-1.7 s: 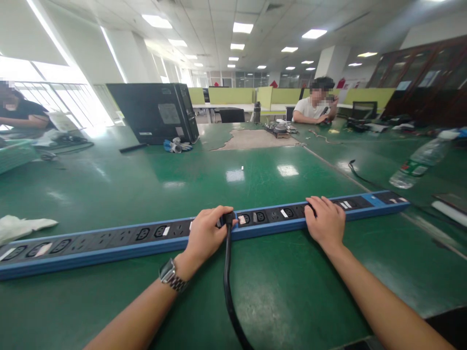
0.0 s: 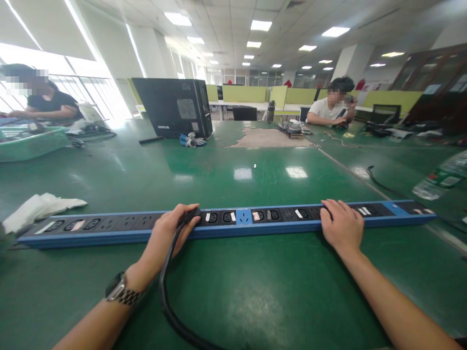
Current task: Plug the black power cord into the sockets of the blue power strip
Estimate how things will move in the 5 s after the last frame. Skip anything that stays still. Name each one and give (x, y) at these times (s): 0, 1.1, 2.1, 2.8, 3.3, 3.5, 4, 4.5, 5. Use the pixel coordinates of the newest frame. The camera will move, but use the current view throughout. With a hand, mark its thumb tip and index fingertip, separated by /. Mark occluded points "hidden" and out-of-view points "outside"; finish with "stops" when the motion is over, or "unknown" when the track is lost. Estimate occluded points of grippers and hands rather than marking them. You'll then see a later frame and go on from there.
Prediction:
black power cord: (163, 292) (226, 278) (253, 276) (160, 289) (216, 279) (224, 278) (244, 282) (309, 278) (204, 284)
left hand: (197, 217)/(196, 208) (258, 197)/(252, 189) (263, 193)/(258, 188) (198, 220)/(196, 211) (239, 210)/(234, 204) (247, 212)/(243, 207) (269, 201)/(263, 196) (295, 213)/(296, 209) (233, 189)/(228, 183)

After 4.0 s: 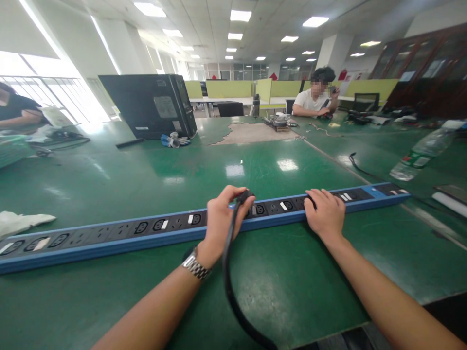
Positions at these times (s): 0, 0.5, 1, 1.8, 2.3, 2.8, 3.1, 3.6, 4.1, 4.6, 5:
black power cord: (228, 286) (295, 272) (184, 294) (150, 299) (206, 283) (225, 285) (286, 271) (307, 271) (305, 270) (163, 312) (149, 310)
left hand: (252, 200)/(246, 195) (280, 209)/(281, 205) (213, 191)/(208, 185) (182, 225)/(181, 214) (229, 211)/(226, 201) (248, 203)/(243, 193) (278, 202)/(273, 195) (278, 211)/(283, 200) (276, 210)/(281, 202) (169, 214)/(170, 201) (177, 228)/(184, 218)

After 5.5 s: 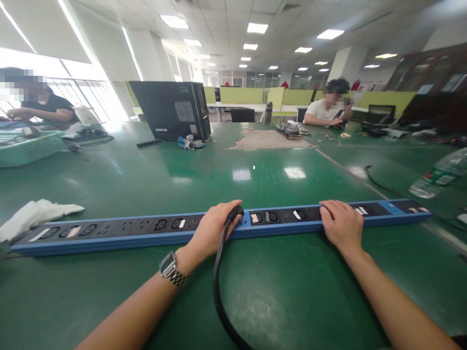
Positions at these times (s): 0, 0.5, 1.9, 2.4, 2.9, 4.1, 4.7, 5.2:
black power cord: (217, 288) (237, 285) (175, 300) (149, 286) (179, 281) (291, 278) (222, 289) (162, 296)
left hand: (240, 215)/(243, 202) (246, 220)/(250, 213) (196, 205)/(193, 193) (192, 225)/(198, 212) (217, 215)/(217, 202) (289, 210)/(288, 201) (235, 187)/(230, 176) (199, 221)/(200, 208)

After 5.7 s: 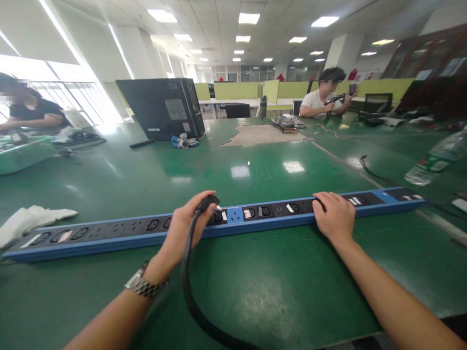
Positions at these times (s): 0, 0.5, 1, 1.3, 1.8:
black power cord: (187, 292) (223, 284) (274, 272) (299, 274) (208, 277)
left hand: (213, 205)/(212, 195) (236, 218)/(242, 209) (276, 200)/(276, 195) (280, 210)/(287, 199) (221, 168)/(219, 158)

